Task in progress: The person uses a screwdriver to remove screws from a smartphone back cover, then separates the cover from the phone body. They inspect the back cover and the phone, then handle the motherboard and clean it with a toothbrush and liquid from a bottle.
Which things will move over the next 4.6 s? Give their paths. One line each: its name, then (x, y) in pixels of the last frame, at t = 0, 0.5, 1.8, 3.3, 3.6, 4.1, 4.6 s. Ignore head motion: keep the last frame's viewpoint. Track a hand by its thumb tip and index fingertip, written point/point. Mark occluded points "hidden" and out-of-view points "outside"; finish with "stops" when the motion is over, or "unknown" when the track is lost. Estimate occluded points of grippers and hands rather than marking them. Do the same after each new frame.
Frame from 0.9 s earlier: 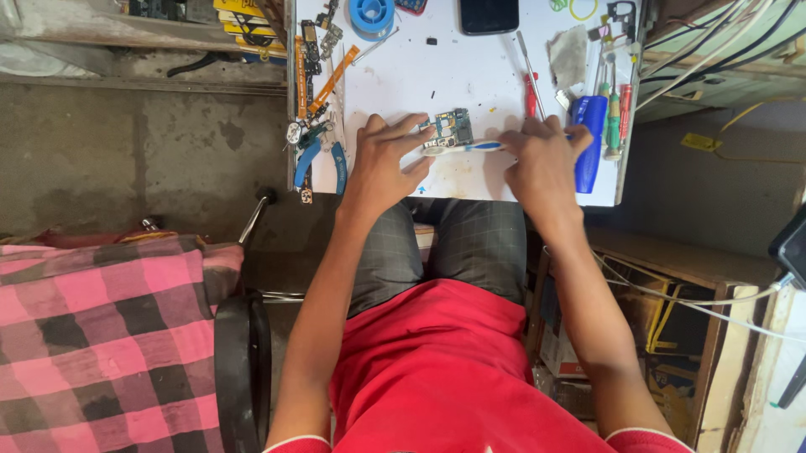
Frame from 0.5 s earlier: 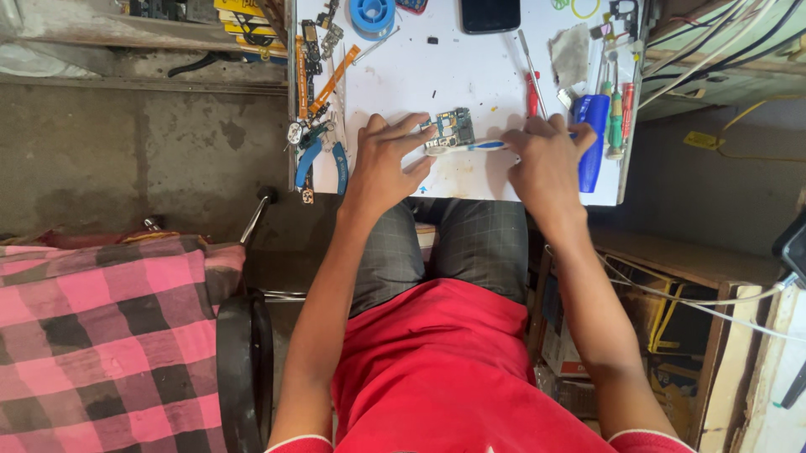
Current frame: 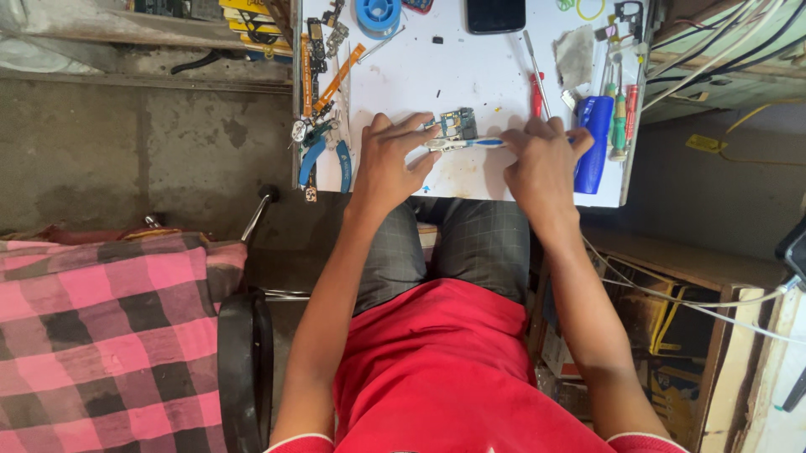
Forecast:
blue and white toothbrush: (485, 142) (474, 184) (466, 187) (475, 187) (462, 187) (469, 188) (474, 186)
right hand: (520, 162)/(504, 140) (492, 217)/(490, 195) (472, 222)/(477, 215) (481, 220)/(485, 211) (468, 222)/(472, 204) (478, 225)/(482, 206) (481, 223)/(485, 205)

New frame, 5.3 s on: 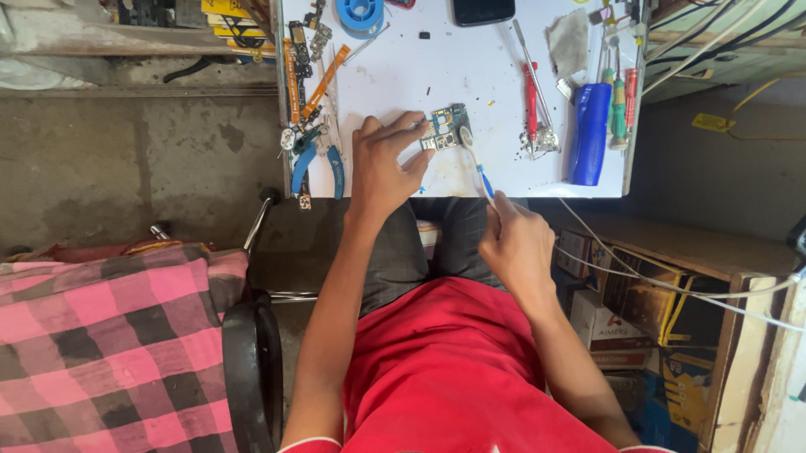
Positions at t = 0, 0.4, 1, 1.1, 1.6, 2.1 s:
blue and white toothbrush: (482, 176) (464, 146) (471, 179) (488, 171) (476, 194) (483, 133)
right hand: (491, 210)/(495, 193) (474, 184)/(476, 171) (481, 212)/(485, 196) (494, 208)/(496, 198) (484, 224)/(489, 214) (496, 164)/(505, 150)

